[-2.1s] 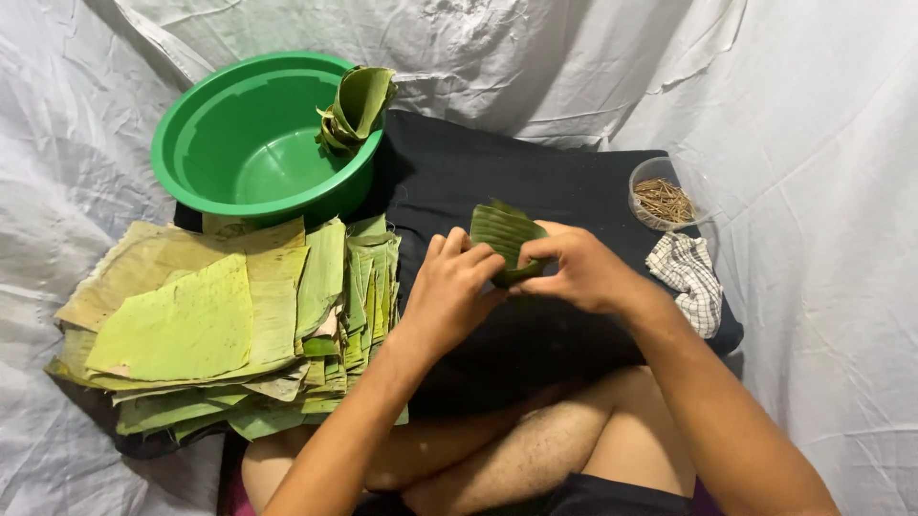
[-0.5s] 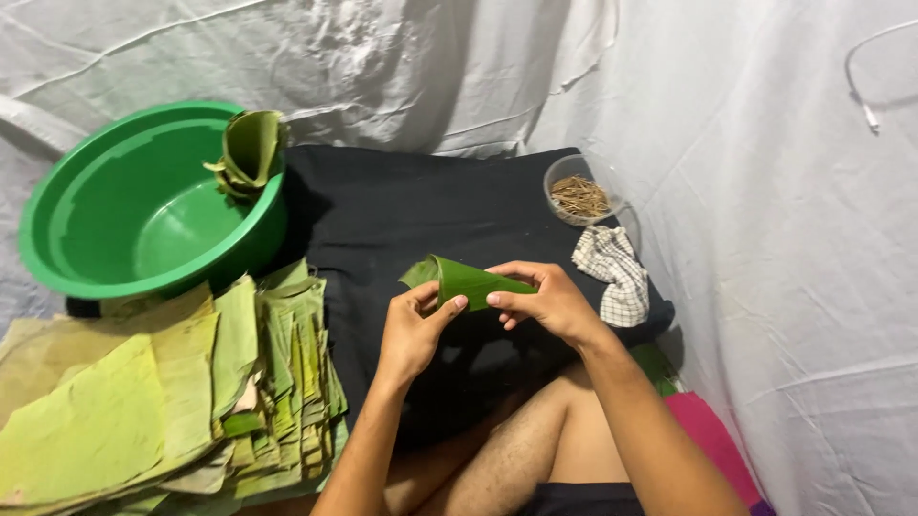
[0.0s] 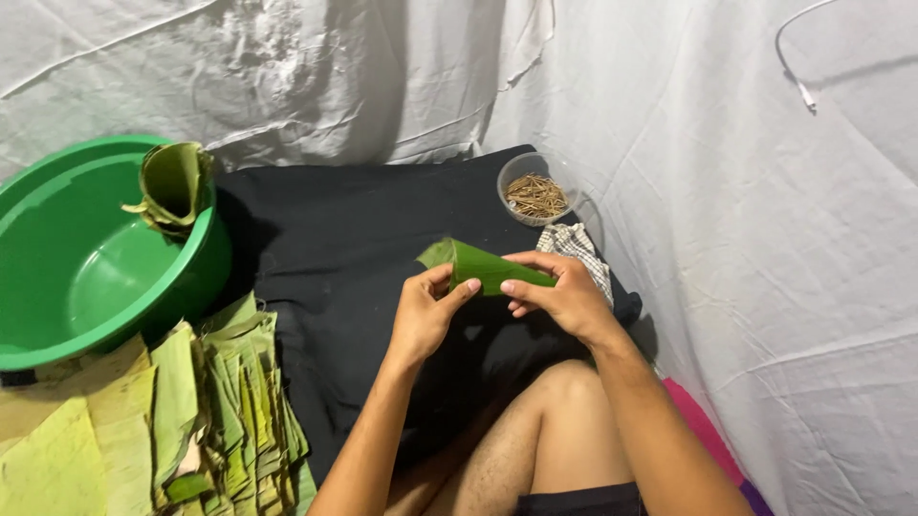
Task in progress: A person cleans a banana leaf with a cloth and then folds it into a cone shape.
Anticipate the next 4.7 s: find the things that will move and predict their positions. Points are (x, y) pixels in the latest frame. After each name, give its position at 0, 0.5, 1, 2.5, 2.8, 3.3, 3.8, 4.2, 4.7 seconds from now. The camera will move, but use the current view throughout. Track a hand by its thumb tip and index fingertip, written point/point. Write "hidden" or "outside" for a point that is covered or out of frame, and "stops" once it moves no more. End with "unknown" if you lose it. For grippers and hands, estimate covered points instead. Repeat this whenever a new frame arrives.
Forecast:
banana leaf cone: (485, 268) (517, 205) (473, 189) (462, 199) (442, 208) (374, 284) (367, 322) (360, 320) (356, 327)
small wooden pin: hidden hidden hidden (556, 176) (525, 185) (395, 293) (375, 332) (382, 335) (383, 342)
left hand: (482, 285)/(480, 268) (512, 219)/(511, 206) (466, 201)/(462, 188) (456, 213)/(449, 200) (438, 222)/(431, 208) (376, 298)/(368, 279) (373, 334)/(366, 319) (375, 337)/(365, 328) (385, 342)/(376, 332)
right hand: (509, 290)/(507, 262) (539, 224)/(540, 203) (562, 191)/(561, 188) (556, 170)/(558, 172) (529, 187)/(541, 179) (401, 300)/(404, 284) (382, 333)/(376, 330) (389, 336)/(388, 337) (394, 341)/(392, 345)

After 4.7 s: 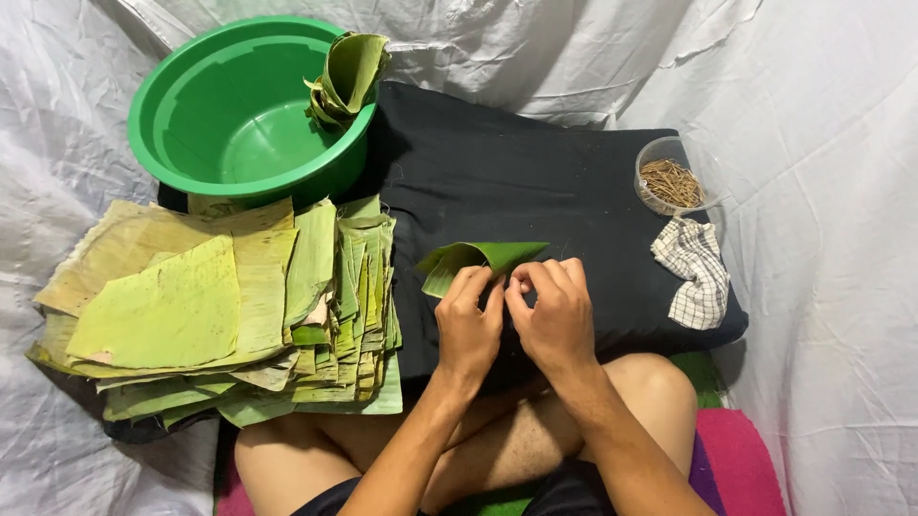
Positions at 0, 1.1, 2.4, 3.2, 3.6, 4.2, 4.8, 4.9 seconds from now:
banana leaf cone: (483, 259) (505, 254) (506, 259) (490, 245) (498, 232) (503, 239) (495, 223) (493, 223)
left hand: (504, 281)/(499, 270) (493, 261)/(485, 251) (495, 271)/(490, 258) (495, 265)/(492, 252) (495, 248)/(442, 187) (508, 283)/(492, 238) (504, 275)/(486, 236) (507, 270)/(488, 236)
right hand: (515, 283)/(514, 284) (512, 274)/(516, 275) (515, 279)/(519, 279) (518, 270)/(521, 239) (514, 261)/(515, 237) (495, 282)/(505, 245) (499, 275)/(505, 247) (497, 273)/(503, 248)

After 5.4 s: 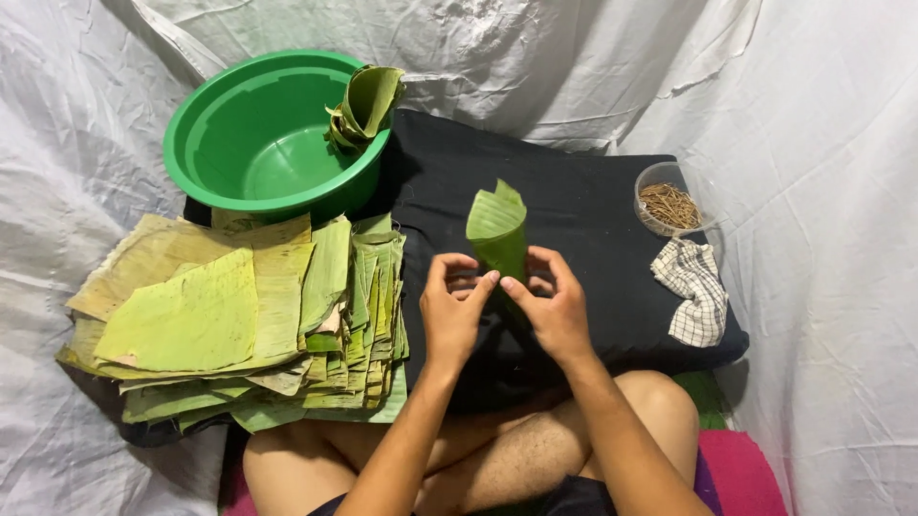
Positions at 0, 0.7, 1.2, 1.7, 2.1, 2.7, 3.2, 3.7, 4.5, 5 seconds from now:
banana leaf cone: (499, 244) (490, 246) (488, 241) (494, 266) (496, 251) (447, 225) (415, 130) (389, 39) (362, 74) (359, 33)
left hand: (496, 277)/(474, 266) (485, 264)/(490, 273) (499, 274)/(493, 269) (505, 291)/(501, 258) (492, 284)/(462, 251) (449, 284)/(439, 241) (372, 167)/(380, 111) (352, 82)/(357, 40) (326, 152)/(324, 86) (339, 130)/(329, 96)
right hand: (498, 281)/(520, 251) (519, 282)/(498, 248) (521, 268)/(512, 245) (494, 294)/(506, 256) (483, 285)/(509, 249) (458, 280)/(466, 238) (394, 184)/(420, 149) (366, 91)/(408, 66) (355, 113)/(381, 103) (354, 68)/(382, 71)

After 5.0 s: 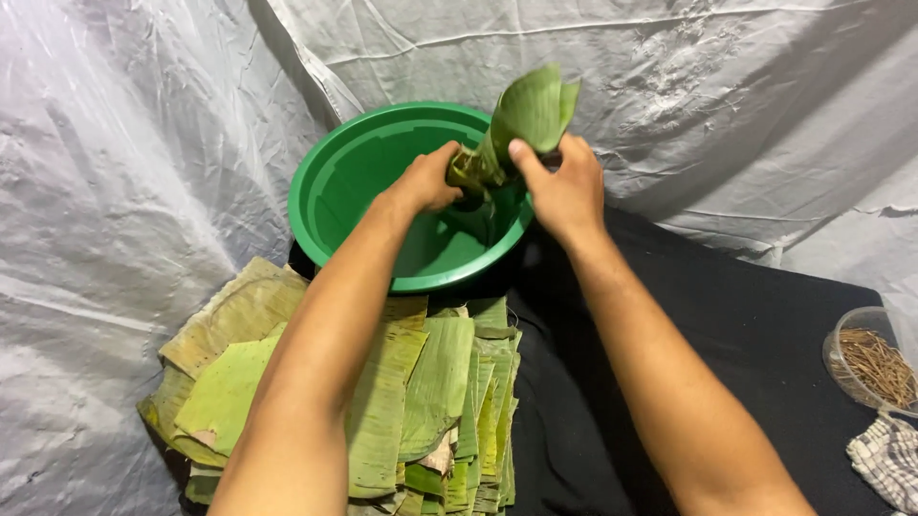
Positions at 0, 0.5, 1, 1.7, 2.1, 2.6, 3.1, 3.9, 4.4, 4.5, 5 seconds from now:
banana leaf cone: (529, 118) (511, 71) (502, 115) (532, 133) (524, 132) (538, 130) stops
stack of nested leaf cones: (475, 172) (500, 169) (494, 188) (497, 188) (492, 190) (499, 196) stops
left hand: (463, 196)/(459, 160) (495, 230)/(494, 176) (497, 230)/(484, 182) (477, 226)/(476, 176) (472, 228)/(471, 177) (471, 224)/(457, 170) (422, 381)/(432, 344) (471, 466)/(436, 403) (477, 449)/(428, 392) (482, 450)/(427, 393) (473, 440)/(422, 389)
right hand: (511, 151)/(537, 155) (523, 101)/(534, 102) (512, 145)/(528, 137) (525, 181)/(525, 155) (532, 192)/(535, 141) (569, 263)/(575, 223) (519, 381)/(510, 366) (487, 436)/(501, 445) (517, 429)/(526, 437) (511, 422)/(520, 423) (551, 416)/(557, 425)

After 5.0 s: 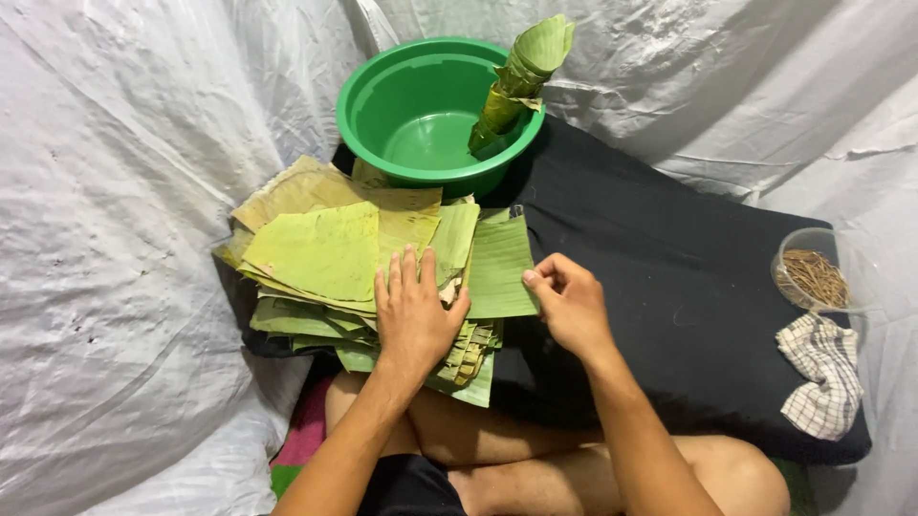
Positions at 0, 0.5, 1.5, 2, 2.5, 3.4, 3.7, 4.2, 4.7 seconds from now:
flat banana leaf strip: (499, 267) (580, 279) (666, 309) (662, 303) (660, 321) stops
white checkered cloth: (822, 373) (822, 373) (822, 373) (822, 373) (829, 341) (819, 336) (577, 257) (570, 267) (707, 286)
left hand: (464, 292)/(428, 252) (464, 297)/(429, 258) (578, 280)/(567, 267) (581, 277)/(573, 269) (579, 301)/(561, 248) (554, 324)/(559, 292) stops
right hand: (527, 278)/(532, 286) (693, 290)/(695, 281) (827, 351)/(832, 351) (791, 333)/(790, 331) (801, 352)/(816, 343) (825, 364)/(834, 331) (595, 297)/(576, 259) (587, 304)/(571, 272) (717, 330)/(703, 289)

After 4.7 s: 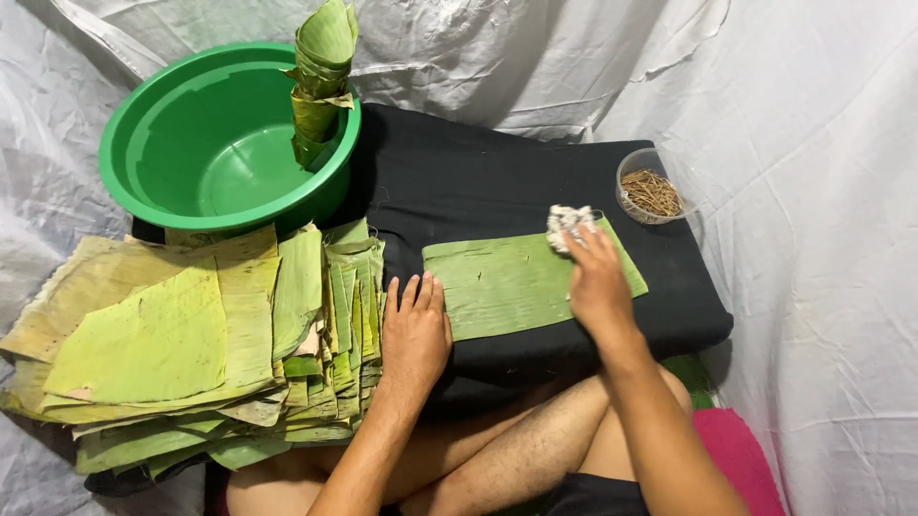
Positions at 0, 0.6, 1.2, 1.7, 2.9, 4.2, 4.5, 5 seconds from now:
white checkered cloth: (569, 228) (579, 221) (439, 271) (495, 263) (539, 242) (622, 262) (627, 259) (481, 283)
right hand: (584, 269)/(563, 236) (590, 264)/(573, 226) (457, 311)/(439, 281) (518, 300)/(496, 274) (562, 286)/(537, 251) (634, 303)/(617, 274) (636, 294)/(622, 267) (515, 332)/(482, 297)

